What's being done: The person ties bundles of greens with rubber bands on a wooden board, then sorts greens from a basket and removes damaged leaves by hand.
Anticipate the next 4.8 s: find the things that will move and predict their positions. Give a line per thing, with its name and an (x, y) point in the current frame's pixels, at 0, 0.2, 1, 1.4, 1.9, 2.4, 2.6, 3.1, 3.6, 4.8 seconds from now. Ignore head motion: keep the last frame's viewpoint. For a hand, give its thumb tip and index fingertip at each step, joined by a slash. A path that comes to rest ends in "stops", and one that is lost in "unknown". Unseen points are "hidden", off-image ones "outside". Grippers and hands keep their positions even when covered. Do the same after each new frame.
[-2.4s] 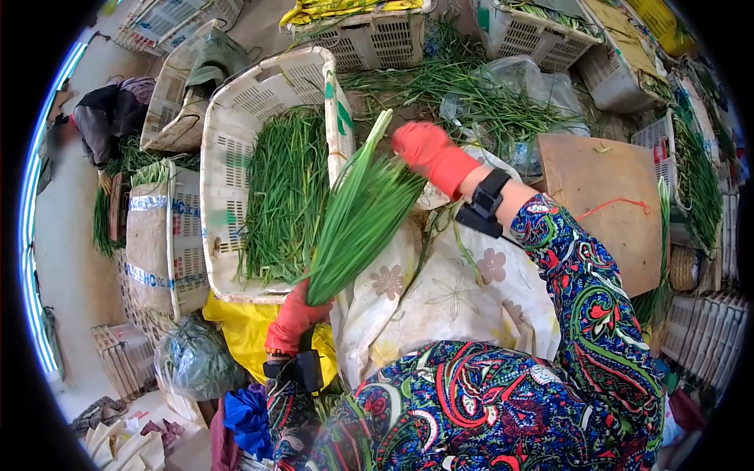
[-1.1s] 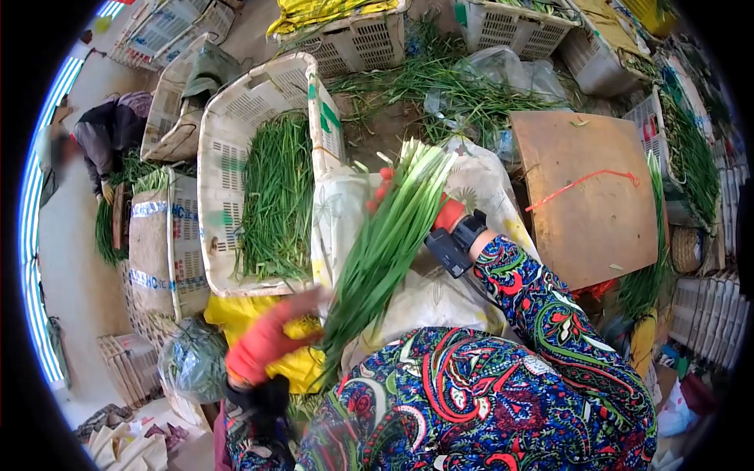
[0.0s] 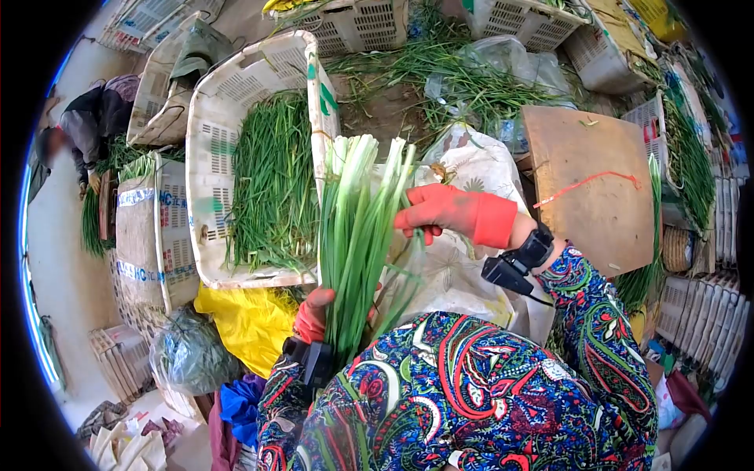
bunch of trimmed green chives: (359, 241) (360, 240) (343, 237) (346, 242) (342, 238) (354, 242) (353, 246) (353, 237) (358, 239) (364, 238)
left hand: (322, 294)/(369, 275) (328, 299)/(370, 283) (320, 296)/(348, 293) (309, 300)/(359, 261) (315, 285)/(364, 264) (335, 280)/(378, 267) (319, 279)/(369, 267) (330, 285)/(368, 270) (335, 276)/(375, 266) (335, 291)/(369, 264)
right hand: (399, 217)/(398, 228) (402, 209)/(401, 216) (412, 148)/(406, 129) (392, 169)/(387, 177) (413, 117)/(393, 106) (361, 200)/(372, 211) (376, 164)/(382, 177) (402, 100)/(398, 127) (352, 173)/(362, 183) (453, 67)/(436, 76)

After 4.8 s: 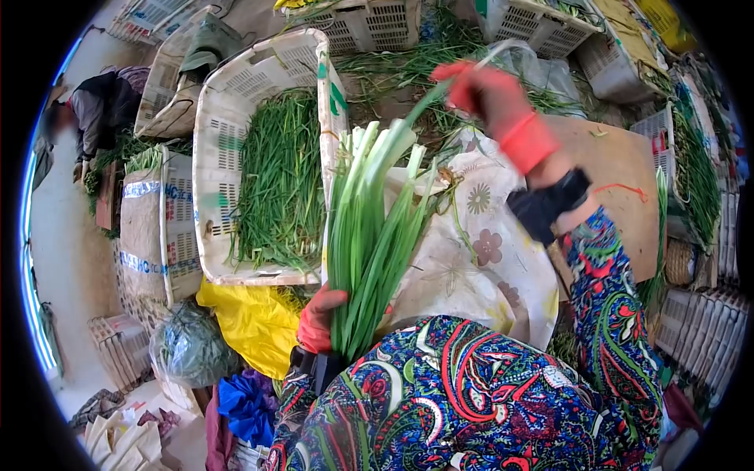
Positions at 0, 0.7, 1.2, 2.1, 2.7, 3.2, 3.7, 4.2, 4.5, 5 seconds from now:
bunch of trimmed green chives: (370, 241) (360, 238) (369, 231) (361, 238) (367, 240) (365, 254) (380, 257) (384, 256) (390, 251) (394, 250)
left hand: (339, 294)/(373, 267) (333, 284)/(366, 269) (348, 292)/(364, 261) (333, 290)/(355, 267) (336, 286)/(367, 269) (343, 295)/(359, 272) (373, 307)/(373, 274) (361, 292)/(374, 273) (362, 290)/(375, 273) (380, 293)/(379, 261)
right hand: (465, 75)/(448, 83) (392, 159)/(409, 184) (412, 124)/(421, 145) outside (409, 130)/(381, 143) (391, 189)/(394, 192) (387, 231)/(371, 167) (388, 198)/(386, 192) (423, 107)/(419, 101) (385, 171)/(407, 173)

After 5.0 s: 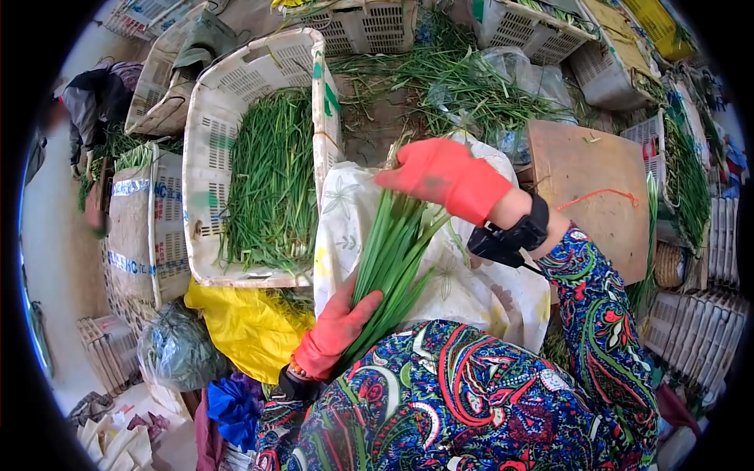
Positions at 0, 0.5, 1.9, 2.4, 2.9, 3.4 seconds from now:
bunch of trimmed green chives: (391, 253) (380, 252) (382, 261) (373, 246) (381, 245) (397, 245)
left hand: (377, 297)/(375, 264) (364, 293)/(365, 270) (372, 307)/(367, 268) (352, 310)/(352, 274) (353, 296)/(363, 268) (383, 284)/(393, 257)
right hand: (384, 173)/(405, 175) (416, 161)/(413, 171) (398, 216)/(388, 215) (496, 78)/(482, 61) (452, 156)/(392, 158) (412, 133)/(373, 105)

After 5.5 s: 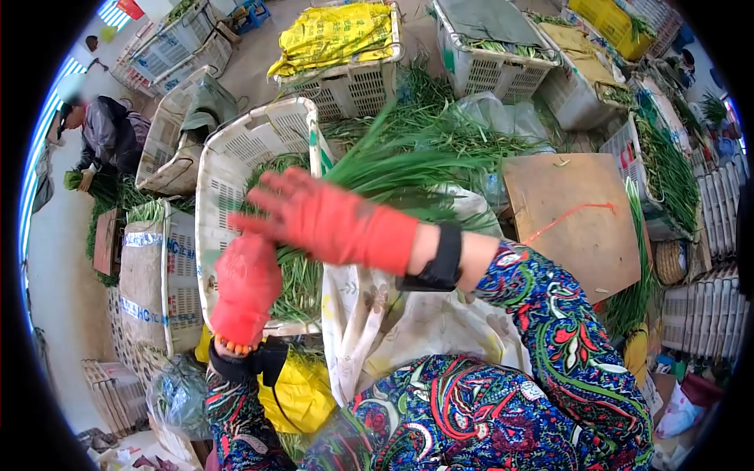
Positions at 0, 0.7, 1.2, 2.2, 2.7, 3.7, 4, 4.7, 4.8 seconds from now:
bunch of trimmed green chives: (371, 171) (622, 173) (598, 232) (589, 225) stops
left hand: (267, 252)/(272, 209) (539, 123)/(584, 99) (539, 190)/(547, 186) (581, 149)/(573, 143) (572, 143)/(569, 142) (588, 166)/(583, 164) (589, 165)/(583, 167) (578, 166)/(574, 161) (578, 160)/(574, 156)
right hand: (298, 245)/(239, 216) (655, 211)/(665, 159) (577, 221)/(605, 200) (599, 227)/(608, 223) stops

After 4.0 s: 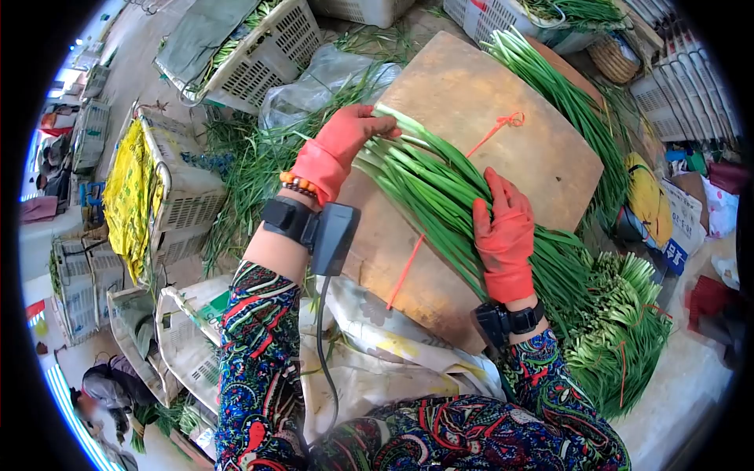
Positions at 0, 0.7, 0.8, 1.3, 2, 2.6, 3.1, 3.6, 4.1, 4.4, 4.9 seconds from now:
bunch of trimmed green chives: (459, 210) (455, 209) (456, 207) (452, 216) (443, 205) (442, 212) (463, 210) (471, 193) (488, 181) stops
single green chive stalk: (442, 146) (425, 142) (425, 142) (336, 116) (259, 102) hidden hidden hidden hidden hidden hidden
left hand: (393, 121)/(390, 126) (374, 146)/(371, 132) (368, 138)/(364, 125) (215, 80)/(220, 75) (177, 85)/(181, 76) (366, 145)/(383, 136) (253, 168)/(266, 142) (206, 441)/(199, 426) (244, 436)/(237, 424) (262, 397)/(250, 383) (257, 367)/(253, 351)
right hand: (479, 201)/(493, 173) (478, 200)/(488, 174) (483, 199)/(488, 180) (487, 198)/(485, 192) (487, 194)/(482, 185) (476, 199)/(492, 166) (457, 239)/(486, 185) (469, 235)/(498, 184) (270, 394)/(238, 354) (292, 285)/(292, 271) (333, 218)/(363, 197)

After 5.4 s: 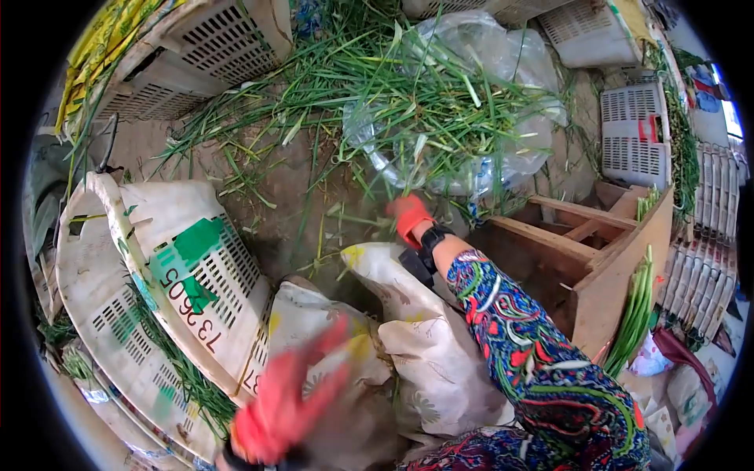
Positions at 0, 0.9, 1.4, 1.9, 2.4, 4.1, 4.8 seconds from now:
clear plastic bag: (412, 144) (403, 152) (399, 122) (400, 141) (410, 174) stops
bunch of untrimmed green chives: hidden hidden hidden hidden outside (222, 428) (210, 438)
left hand: (343, 363)/(335, 323) (371, 108)/(374, 100) (310, 135)/(330, 104) (358, 177)/(344, 152) outside (240, 457)/(236, 446) (210, 454)/(219, 440)
right hand: (386, 207)/(393, 205) (415, 133)/(408, 119) (484, 88)/(485, 79) (475, 202)/(481, 193) (330, 435)/(230, 408) (212, 411)/(214, 405) (230, 455)/(199, 461)

